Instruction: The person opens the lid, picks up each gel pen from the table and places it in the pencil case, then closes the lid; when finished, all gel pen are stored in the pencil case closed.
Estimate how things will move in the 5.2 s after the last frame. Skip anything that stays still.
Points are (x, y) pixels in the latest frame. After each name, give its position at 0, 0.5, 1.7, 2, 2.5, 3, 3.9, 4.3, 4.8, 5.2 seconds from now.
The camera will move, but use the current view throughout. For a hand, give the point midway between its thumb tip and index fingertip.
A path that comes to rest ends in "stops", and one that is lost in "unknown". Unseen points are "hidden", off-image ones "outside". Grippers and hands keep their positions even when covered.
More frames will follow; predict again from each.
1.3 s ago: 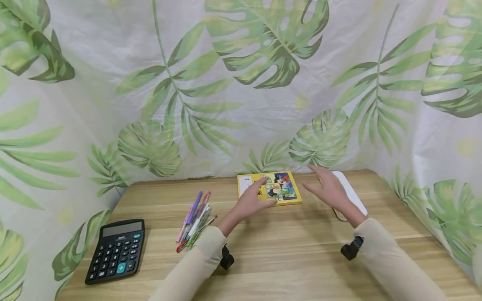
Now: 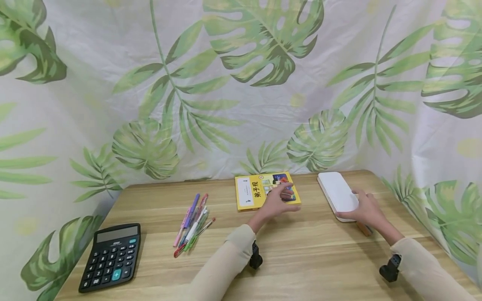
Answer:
white pencil case: (339, 196) (332, 199) (336, 213) (335, 218) (332, 226) (308, 231) (264, 228) (261, 225) stops
left hand: (287, 194) (288, 193) (296, 200) (294, 206) (286, 218) (267, 224) (226, 225) stops
right hand: (334, 202) (331, 208) (341, 221) (343, 225) (341, 229) (319, 231) (276, 225) (266, 224) (257, 226) (255, 228)

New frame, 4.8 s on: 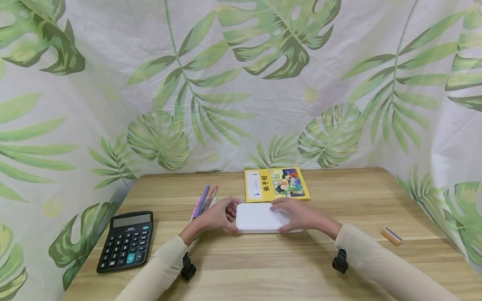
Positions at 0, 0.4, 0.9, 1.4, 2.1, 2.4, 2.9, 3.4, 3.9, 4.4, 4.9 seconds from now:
right hand: (265, 219) (263, 220) (261, 221) (257, 222) (257, 223) (257, 222) (259, 216) (261, 212) (273, 201) (279, 187) (276, 183)

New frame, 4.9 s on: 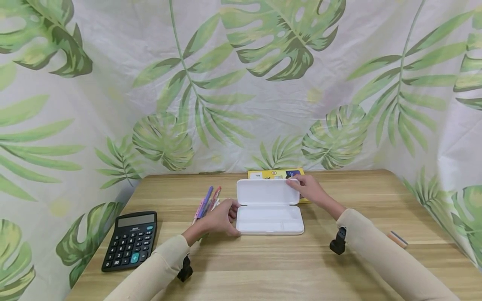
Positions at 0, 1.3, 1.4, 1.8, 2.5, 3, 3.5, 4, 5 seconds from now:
green gel pen: hidden hidden hidden (205, 225) (205, 225) (205, 225) (205, 225) (208, 221) (210, 216)
left hand: (232, 219) (227, 217) (224, 215) (208, 212) (205, 215) (205, 215) (207, 214) (209, 216) (206, 207)
right hand: (280, 184) (285, 217) stops

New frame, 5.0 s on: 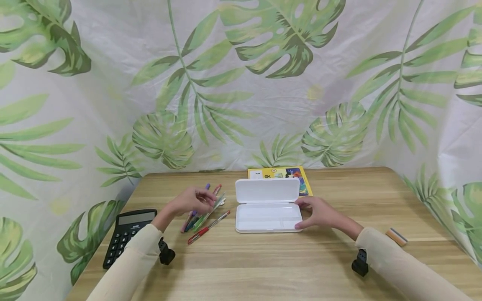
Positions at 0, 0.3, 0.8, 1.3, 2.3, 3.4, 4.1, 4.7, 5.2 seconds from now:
green gel pen: (209, 213) (214, 209) (234, 201) (255, 197) (267, 206) (266, 215) stops
left hand: (206, 205) (207, 202) (227, 196) (248, 193) (263, 204) (264, 211) (247, 206) (215, 211) (201, 220)

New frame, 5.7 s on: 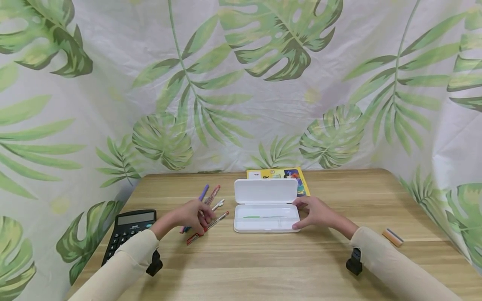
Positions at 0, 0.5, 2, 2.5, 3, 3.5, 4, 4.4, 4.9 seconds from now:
red gel pen: (208, 227) (210, 228) (213, 222) (233, 208) (259, 201) (269, 203) (269, 207) (268, 210) (267, 213)
left hand: (201, 225) (204, 227) (206, 221) (225, 207) (249, 201) (260, 202) (261, 206) (259, 210) (257, 211)

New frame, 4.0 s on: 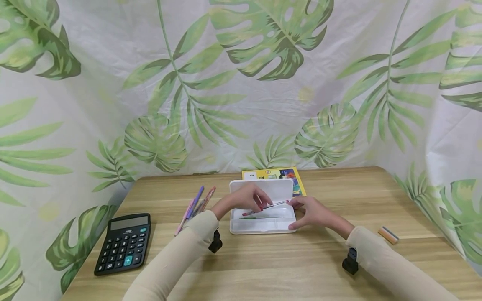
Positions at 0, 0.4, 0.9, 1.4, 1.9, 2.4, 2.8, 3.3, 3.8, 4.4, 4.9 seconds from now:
left hand: (257, 207) (255, 211) (253, 212) (252, 210) (232, 204) (208, 206) (199, 210) (199, 212) (201, 214) stops

